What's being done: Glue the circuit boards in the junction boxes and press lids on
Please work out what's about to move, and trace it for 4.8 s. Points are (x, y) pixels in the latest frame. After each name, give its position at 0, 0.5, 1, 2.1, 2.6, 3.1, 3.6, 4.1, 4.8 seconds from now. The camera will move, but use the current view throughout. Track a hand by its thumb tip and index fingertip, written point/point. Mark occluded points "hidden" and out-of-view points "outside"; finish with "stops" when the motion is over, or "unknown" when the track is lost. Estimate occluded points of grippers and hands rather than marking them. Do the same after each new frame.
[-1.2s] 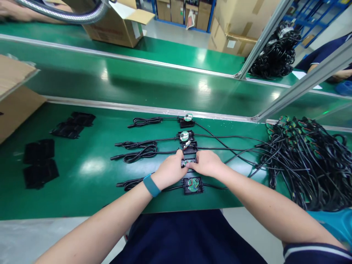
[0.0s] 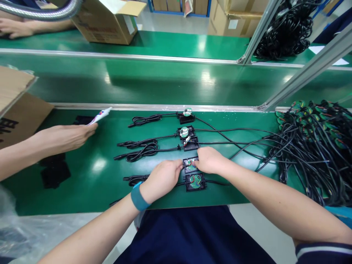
left hand: (181, 166)/(180, 173) (180, 166)/(182, 164) (181, 168)/(182, 166) (192, 179)/(191, 169) (191, 179)/(192, 166) (194, 183)/(192, 169) (184, 169)/(183, 175) (182, 155)/(178, 156) (185, 144)/(184, 145)
right hand: (192, 164)/(199, 159) (190, 169)/(197, 159) (193, 170)/(198, 159) (191, 164)/(195, 156) (193, 162)/(195, 160) (193, 165)/(198, 156) (193, 167)/(198, 160) (204, 144)/(203, 141) (202, 149)/(199, 149)

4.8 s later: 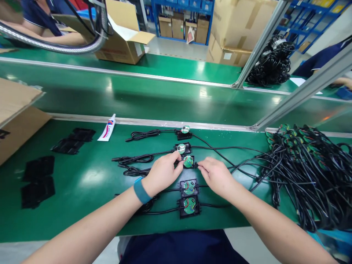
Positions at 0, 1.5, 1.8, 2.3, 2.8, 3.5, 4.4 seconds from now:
right hand: (199, 167)/(195, 168) (194, 169)/(193, 172) (196, 170)/(192, 168) (195, 168)/(192, 166) (194, 165)/(197, 170) (193, 164)/(198, 169) (188, 167)/(195, 163)

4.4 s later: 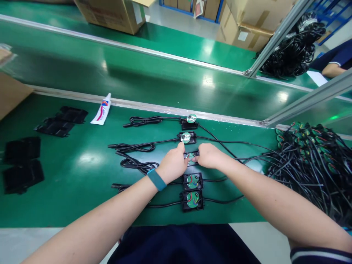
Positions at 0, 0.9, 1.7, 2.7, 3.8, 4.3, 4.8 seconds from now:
black junction box with wired circuit board: (191, 158) (191, 159) (190, 159) (191, 169) stops
left hand: (187, 159)/(186, 153) (187, 158)/(182, 164) (184, 161)/(184, 163) (176, 156)/(178, 157) (184, 136)/(180, 140) (186, 140)/(181, 139) (185, 141)/(182, 136)
right hand: (192, 161)/(199, 157) (192, 161)/(197, 157) (185, 159)/(197, 162) (189, 163)/(202, 162) (200, 144)/(200, 148) stops

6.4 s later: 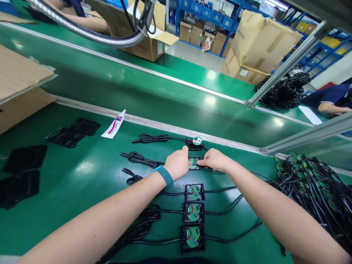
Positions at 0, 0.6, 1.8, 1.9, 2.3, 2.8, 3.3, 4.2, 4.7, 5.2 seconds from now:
black junction box with wired circuit board: (193, 164) (194, 164) (191, 167) (190, 167) (191, 167) (191, 168) (192, 168) (190, 175) stops
left hand: (189, 163)/(187, 155) (189, 162)/(187, 156) (184, 164)/(183, 169) (183, 165)/(181, 170) (177, 169)/(180, 171) (189, 167)/(183, 170) (189, 168)/(183, 170) (184, 144)/(190, 133) (194, 141)/(188, 143) (195, 139)/(188, 144)
right hand: (196, 163)/(203, 167) (193, 166)/(199, 160) (193, 170)/(197, 164) (193, 170)/(197, 164) (193, 171)/(197, 165) (193, 173)/(197, 166) (195, 167)/(201, 169) (203, 151)/(203, 146) (208, 148)/(207, 154) (207, 146)/(207, 153)

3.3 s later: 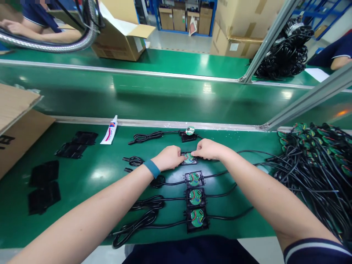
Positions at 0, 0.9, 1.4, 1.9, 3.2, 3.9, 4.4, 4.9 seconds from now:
left hand: (186, 158)/(180, 161) (177, 136)/(181, 124) (184, 131)/(180, 134) (186, 129)/(180, 135) (185, 137)/(184, 136) (184, 137)/(184, 136) stops
right hand: (190, 156)/(198, 157) (199, 140)/(197, 135) (200, 135)/(200, 141) (199, 133)/(200, 140) (198, 137)/(197, 139) (198, 135)/(198, 139) (188, 138)/(194, 137) (191, 138)/(194, 139)

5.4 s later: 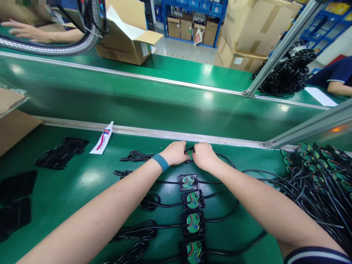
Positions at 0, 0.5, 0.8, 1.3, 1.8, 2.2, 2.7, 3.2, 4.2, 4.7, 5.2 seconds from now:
left hand: (188, 156)/(185, 153) (189, 160)/(186, 156) (190, 160)/(186, 157) (192, 168)/(187, 157) (186, 166)/(185, 157) (184, 164)/(185, 161) (182, 164)/(185, 157) (176, 156)/(175, 160) (175, 157)/(176, 161) (179, 159)/(178, 158) (180, 160)/(179, 161)

